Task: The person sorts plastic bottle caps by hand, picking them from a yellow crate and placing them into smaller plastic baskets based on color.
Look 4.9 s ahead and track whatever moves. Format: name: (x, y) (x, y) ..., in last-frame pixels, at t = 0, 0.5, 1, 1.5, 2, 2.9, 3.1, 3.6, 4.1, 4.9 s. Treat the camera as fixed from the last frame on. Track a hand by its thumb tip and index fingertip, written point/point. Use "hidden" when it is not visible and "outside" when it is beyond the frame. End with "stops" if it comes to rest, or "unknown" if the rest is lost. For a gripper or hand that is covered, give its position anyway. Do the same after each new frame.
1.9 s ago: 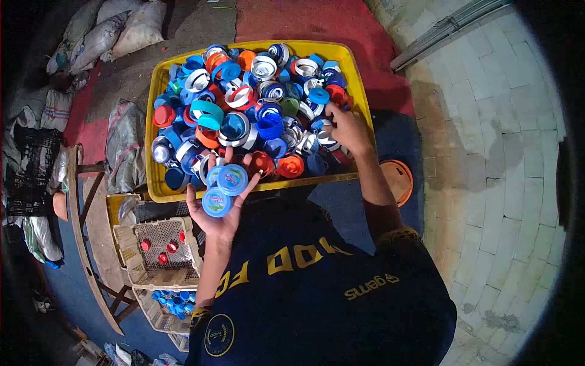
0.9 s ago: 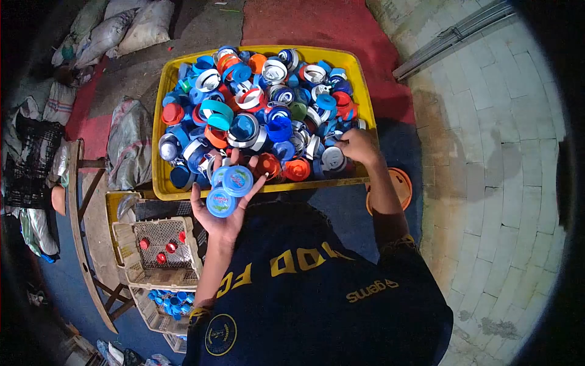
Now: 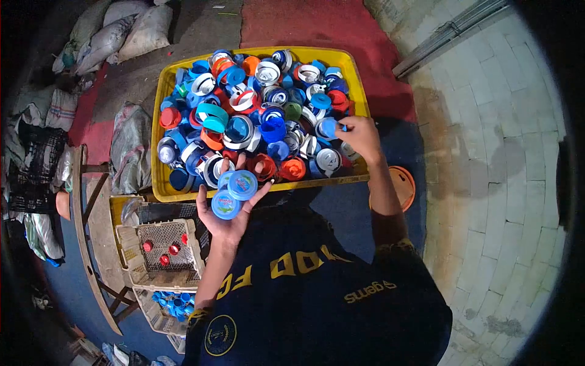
bunch of light blue bottle caps: (233, 193) (238, 182) (233, 184) (225, 241) (217, 332) outside outside (186, 362) hidden hidden
light blue bottle cap: (328, 128) (273, 162) (254, 182) (240, 230) hidden hidden hidden hidden hidden hidden
left hand: (200, 186)/(228, 157) (198, 174)/(232, 144) (202, 187)/(221, 147) (203, 255)/(200, 221) (212, 343)/(200, 329) outside outside outside/(186, 362) outside/(205, 365) (190, 338)/(192, 334)
right hand: (335, 131)/(340, 126) (288, 174)/(288, 160) (260, 194)/(255, 149) (246, 225)/(225, 209) (215, 327)/(204, 319) outside/(204, 363) (193, 365)/(192, 362) (178, 359)/(181, 356) (192, 355)/(196, 353) (233, 326)/(233, 322)

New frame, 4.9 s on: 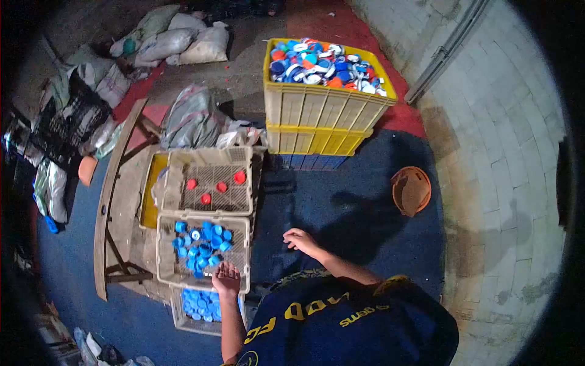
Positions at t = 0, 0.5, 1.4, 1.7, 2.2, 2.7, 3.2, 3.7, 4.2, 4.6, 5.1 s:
light blue labeled bottle cap: hidden hidden hidden hidden (313, 65) (300, 69) (288, 68) (279, 73) (284, 68) (280, 69) (276, 70)
light blue cap with a hole: hidden hidden hidden hidden hidden hidden hidden (286, 68) (283, 73) (278, 74) (274, 75)
left hand: (217, 267)/(221, 263) (281, 181)/(288, 180) (279, 101)/(283, 102) (278, 97)/(282, 98) (279, 83)/(282, 82) (292, 66)/(296, 66) (275, 67)/(283, 64) (265, 73)/(274, 70) (266, 69)/(278, 66) (263, 70)/(274, 67) (260, 71)/(270, 69)
right hand: (285, 236)/(283, 237) (338, 156)/(337, 155) (288, 81)/(289, 76) (291, 81)/(291, 76) (317, 69)/(320, 65) (304, 69)/(304, 67) (297, 68)/(296, 64) (289, 63)/(285, 64) (287, 58)/(286, 58) (292, 57)/(292, 54) (296, 66)/(295, 65)

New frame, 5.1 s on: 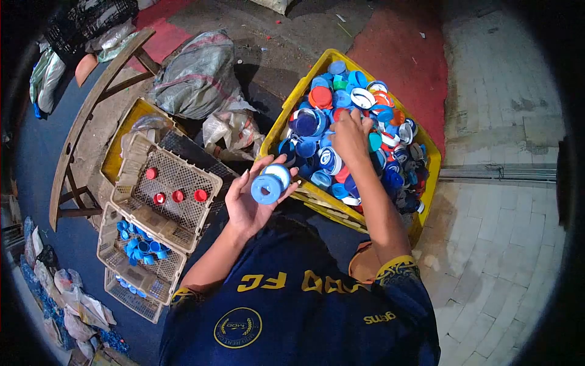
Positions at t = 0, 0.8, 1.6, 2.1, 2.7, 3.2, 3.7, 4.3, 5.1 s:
light blue labeled bottle cap: (277, 177) (296, 172) (297, 173) (297, 170) hidden hidden hidden hidden hidden
light blue cap with a hole: (266, 189) (284, 183) (283, 183) (283, 180) (279, 176) (278, 174) (280, 178) (266, 200) (208, 317)
light blue labeled bottle cap: hidden (314, 161) (311, 175) (310, 173) (310, 164) (304, 163) (305, 157) (288, 187) (204, 303)
light blue labeled bottle cap: hidden hidden hidden hidden (294, 179) (279, 195) (283, 199) (277, 217) (224, 318)
left hand: (244, 170)/(273, 158) (261, 161)/(292, 151) (265, 166)/(296, 149) (265, 163)/(296, 147) (262, 158)/(294, 143) (259, 160)/(287, 144) (262, 165)/(288, 147) (247, 194)/(266, 165) (195, 323)/(182, 301)
right hand: (333, 136)/(334, 132) (321, 174)/(327, 165) (332, 167)/(333, 157) (336, 140)/(338, 134) (303, 196)/(304, 182) (291, 210)/(283, 202) (321, 167)/(323, 140) (302, 181)/(295, 164) (203, 302)/(192, 290)

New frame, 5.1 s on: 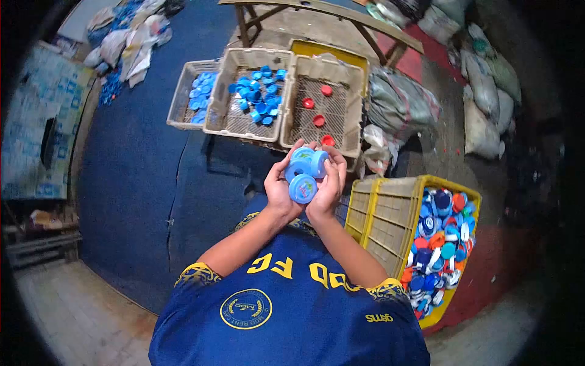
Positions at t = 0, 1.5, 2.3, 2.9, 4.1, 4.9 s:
light blue labeled bottle cap: (303, 188) (179, 97) hidden hidden hidden hidden
left hand: (286, 157)/(304, 140) (166, 90)/(177, 87) (163, 83)/(176, 87) (170, 95)/(175, 97) (291, 156)/(293, 163) (398, 182)/(395, 190)
right hand: (329, 161)/(328, 149) (183, 85)/(187, 86) (187, 80)/(192, 88) (212, 104)/(213, 105) (321, 221)/(323, 221) (431, 234)/(437, 235)

